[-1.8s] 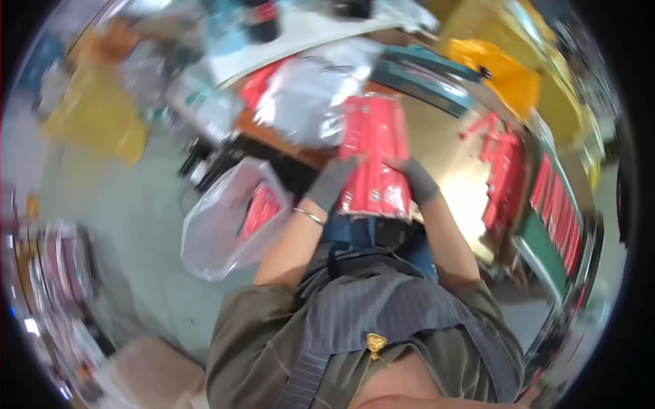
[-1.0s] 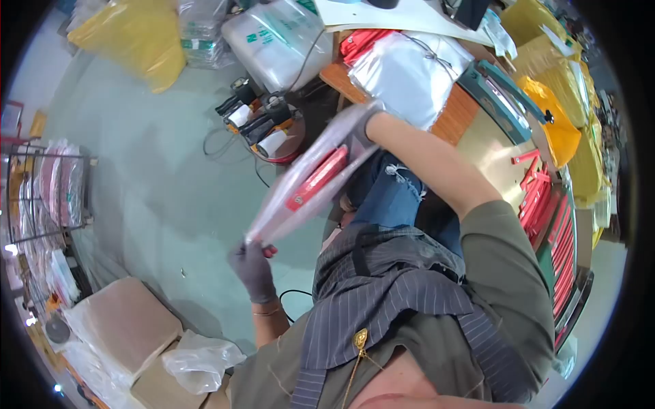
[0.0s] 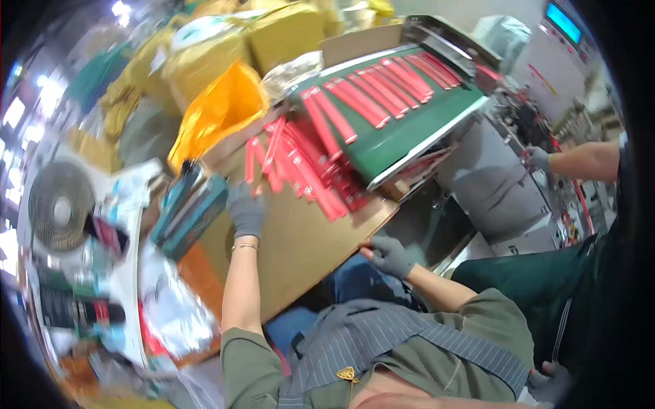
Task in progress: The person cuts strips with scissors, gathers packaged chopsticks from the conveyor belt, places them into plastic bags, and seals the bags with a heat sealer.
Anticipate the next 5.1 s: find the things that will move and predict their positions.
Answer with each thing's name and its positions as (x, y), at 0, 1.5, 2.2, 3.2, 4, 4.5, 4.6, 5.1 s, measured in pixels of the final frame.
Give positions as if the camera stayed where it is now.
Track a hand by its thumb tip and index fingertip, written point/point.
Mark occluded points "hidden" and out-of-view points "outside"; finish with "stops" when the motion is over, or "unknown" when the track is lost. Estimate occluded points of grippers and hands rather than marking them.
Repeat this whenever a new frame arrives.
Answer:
bundle of red packaged chopsticks: (312, 172) (312, 172) (312, 172) (312, 172) (301, 169) (294, 182) (284, 190) (223, 171)
small clear plastic bag: hidden hidden (277, 294) (228, 248) (252, 197) (245, 202) (243, 201) (175, 203)
left hand: (259, 192)/(248, 183) (180, 327)/(183, 327) (244, 301)/(248, 277) (262, 226)/(247, 221) (275, 158)/(264, 166) (264, 158)/(265, 169) (260, 162)/(271, 172) (242, 210)/(219, 186)
right hand: (363, 253)/(362, 248) (332, 255)/(347, 233) (298, 267)/(311, 256) (382, 87)/(399, 82) (282, 141)/(298, 117) (275, 162)/(301, 151) (265, 172)/(280, 168) (240, 204)/(235, 168)

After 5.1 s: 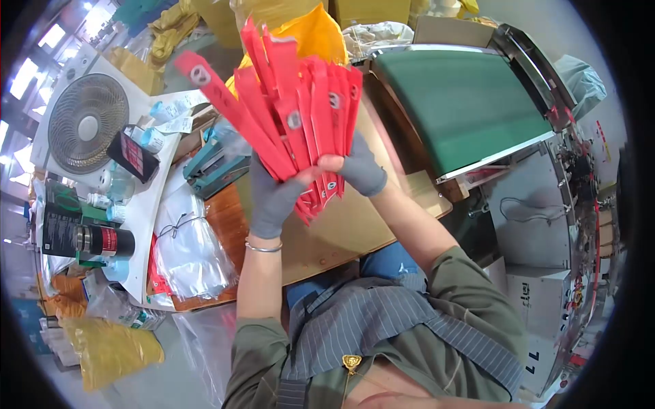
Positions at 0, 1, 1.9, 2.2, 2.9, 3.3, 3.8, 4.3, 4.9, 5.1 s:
bundle of red packaged chopsticks: (297, 118) (335, 268) (323, 266) (292, 182) (286, 227) (290, 237) (284, 223) (263, 193) stops
small clear plastic bag: (235, 141) hidden (316, 265) (293, 186) (286, 228) (289, 234) (281, 220) (262, 190) stops
teal heat sealer: (215, 164) (215, 164) (215, 164) (215, 164) (215, 164) (215, 164) (215, 164) (218, 150) (230, 155) (226, 149)
left hand: (319, 170)/(294, 134) (303, 251)/(323, 228) (334, 282)/(323, 287) (255, 201)/(252, 207) (263, 212)/(276, 205) (248, 218)/(232, 183) (269, 197)/(266, 186) (234, 162)/(235, 160) (233, 163)/(234, 162) (232, 167)/(230, 164)
right hand: (320, 163)/(316, 118) (287, 238)/(274, 216) (343, 256)/(344, 246) (330, 166)/(330, 158) (302, 219)/(306, 187) (263, 213)/(276, 200) (257, 170)/(265, 157) (222, 105)/(232, 97) (248, 110)/(256, 108) (243, 121)/(258, 105)

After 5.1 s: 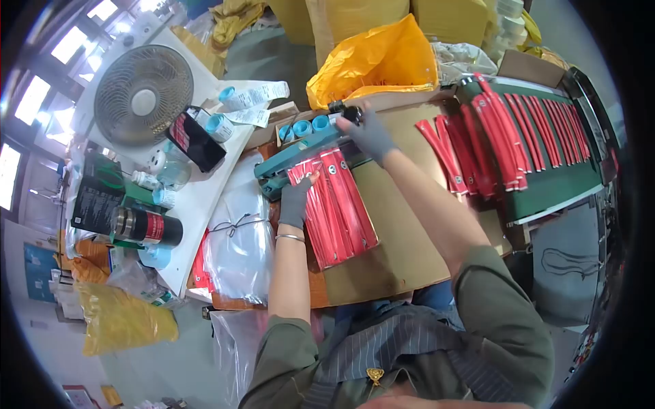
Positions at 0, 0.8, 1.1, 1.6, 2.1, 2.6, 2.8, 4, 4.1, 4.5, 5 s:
bundle of red packaged chopsticks: (334, 208) (316, 233) stops
small clear plastic bag: (334, 207) (316, 233) stops
bundle of red packaged chopsticks: (476, 143) (476, 143) (476, 143) (476, 143) (476, 143) (476, 143) (476, 143) (452, 156) (445, 165) (430, 171) (430, 171)
small clear plastic bag: hidden hidden (248, 287) (382, 280) (337, 221) (340, 224) (340, 222) (345, 228) (350, 208) (359, 189) (359, 188)
left hand: (314, 175)/(309, 170) (251, 279)/(243, 275) (243, 287)/(249, 289) (371, 299)/(384, 286) (386, 203)/(363, 191) (388, 206)/(366, 194) (388, 205)/(364, 193) (390, 200)/(369, 188) (394, 186)/(375, 176) (410, 184)/(384, 163) (412, 185)/(385, 164)
right hand: (341, 130)/(354, 115) (402, 267)/(404, 254) (396, 265)/(397, 254) (394, 256)/(400, 244) (415, 272)/(423, 247) (414, 271)/(423, 247) (414, 270)/(422, 245) (446, 151)/(469, 137) (440, 154)/(457, 141) (542, 121)/(556, 123) (515, 136)/(523, 121)

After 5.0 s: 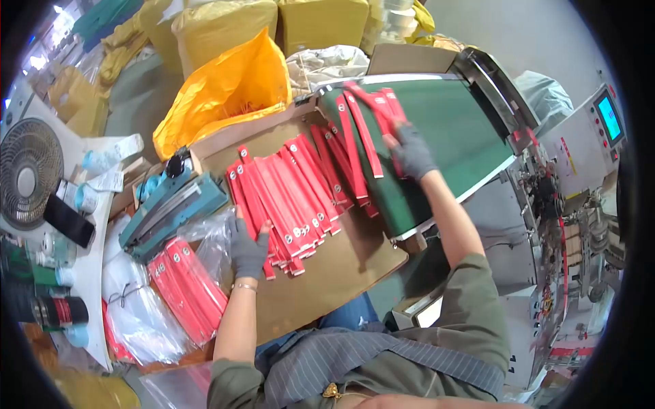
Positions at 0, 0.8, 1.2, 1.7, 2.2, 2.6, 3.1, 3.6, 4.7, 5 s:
bundle of red packaged chopsticks: (285, 204) (285, 211) (239, 225) (244, 293) (289, 371) (322, 382) (355, 360) (307, 280) (273, 374) (220, 357)
small clear plastic bag: (213, 240) (219, 249) (199, 253) (191, 289) (230, 333) (288, 379) (362, 364) (316, 295) (274, 385) (218, 358)
left hand: (268, 224)/(236, 207) (259, 199)/(243, 201) (252, 239)/(235, 215) (267, 313)/(237, 272) (283, 353)/(267, 322) (274, 358)/(258, 323) (370, 347)/(379, 334) (235, 247)/(233, 246) (227, 353)/(238, 339) (220, 344)/(203, 305)
right hand: (387, 140)/(398, 121) (300, 163)/(326, 161) (246, 234)/(243, 209) (251, 344)/(229, 259) (237, 375)/(221, 332) (285, 358)/(269, 349) (361, 334)/(366, 321) (339, 266)/(339, 240) (296, 350)/(308, 310) (195, 280)/(216, 273)

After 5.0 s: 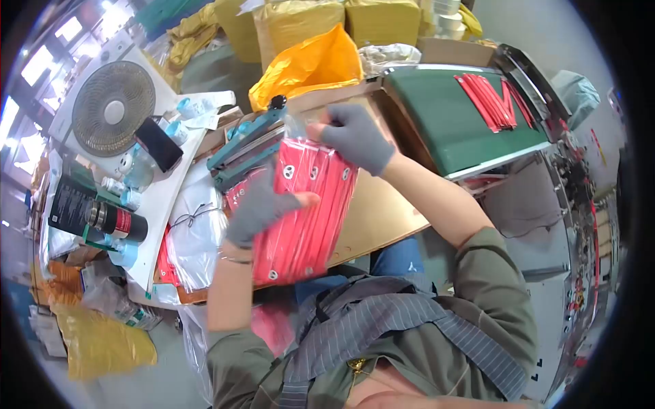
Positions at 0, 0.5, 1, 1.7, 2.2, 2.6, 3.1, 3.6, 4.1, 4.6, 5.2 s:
large translucent plastic bag: (256, 327) (256, 327) (256, 327) (256, 327) (256, 327) (216, 368) (223, 357) (211, 335) stops
bundle of red packaged chopsticks: (305, 210) (305, 209) (280, 189) (275, 192) (258, 227) (200, 348) (223, 356) (226, 355) hidden hidden hidden
small clear plastic bag: (305, 204) (303, 205) (278, 186) (275, 191) (258, 227) (200, 348) (223, 356) (226, 355) hidden hidden hidden
bundle of red packaged chopsticks: (488, 101) (488, 101) (488, 101) (488, 101) (488, 101) (488, 101) (488, 101) (488, 101) (488, 101) (374, 132) (354, 157)
left hand: (312, 188)/(304, 165) (296, 191)/(293, 188) (260, 164)/(262, 168) (255, 169)/(257, 173) (240, 224)/(239, 222) (194, 372)/(190, 371) (199, 389)/(210, 388) (196, 388)/(189, 390) (324, 185)/(319, 179) (348, 139)/(343, 135) (337, 158)/(319, 148)
right hand: (308, 135)/(320, 141) (291, 157)/(302, 155) (240, 92)/(248, 89) (275, 111)/(282, 112) (266, 231)/(270, 215) (204, 336)/(198, 331) (226, 354)/(209, 352) (221, 323)/(200, 302) (415, 238)/(417, 231) (383, 127)/(400, 114) (364, 131)/(374, 122)

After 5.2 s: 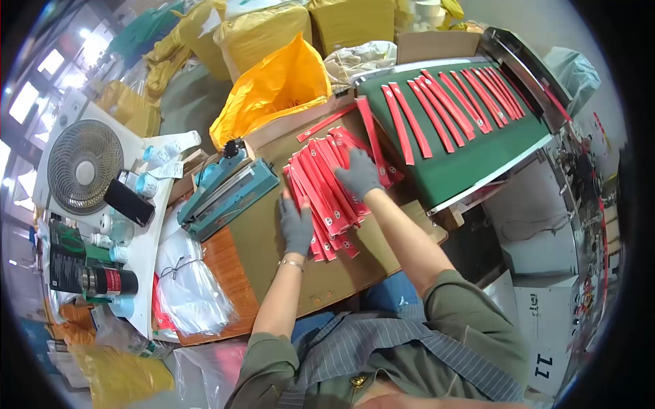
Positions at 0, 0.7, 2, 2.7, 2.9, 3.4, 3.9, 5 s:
bundle of red packaged chopsticks: (325, 194) (328, 194) (328, 194) (328, 194) (337, 186) (309, 215) (280, 246) (328, 316)
single red chopstick packet: (326, 122) (269, 131) hidden hidden hidden hidden hidden hidden
small clear plastic bag: hidden hidden (270, 307) (262, 243) (280, 223) (262, 235) (228, 251) (317, 258)
left hand: (306, 200)/(286, 189) (313, 212)/(292, 203) (240, 315)/(256, 307) (297, 213)/(284, 206) (316, 189)/(298, 185) (301, 198)/(299, 196) (296, 272)/(276, 235) (300, 309)/(296, 299)
right hand: (333, 165)/(345, 150) (286, 134)/(282, 126) (277, 286)/(287, 277) (405, 114)/(421, 106) (344, 151)/(369, 125) (301, 197)/(301, 197) (284, 290)/(264, 215) (314, 311)/(304, 293)

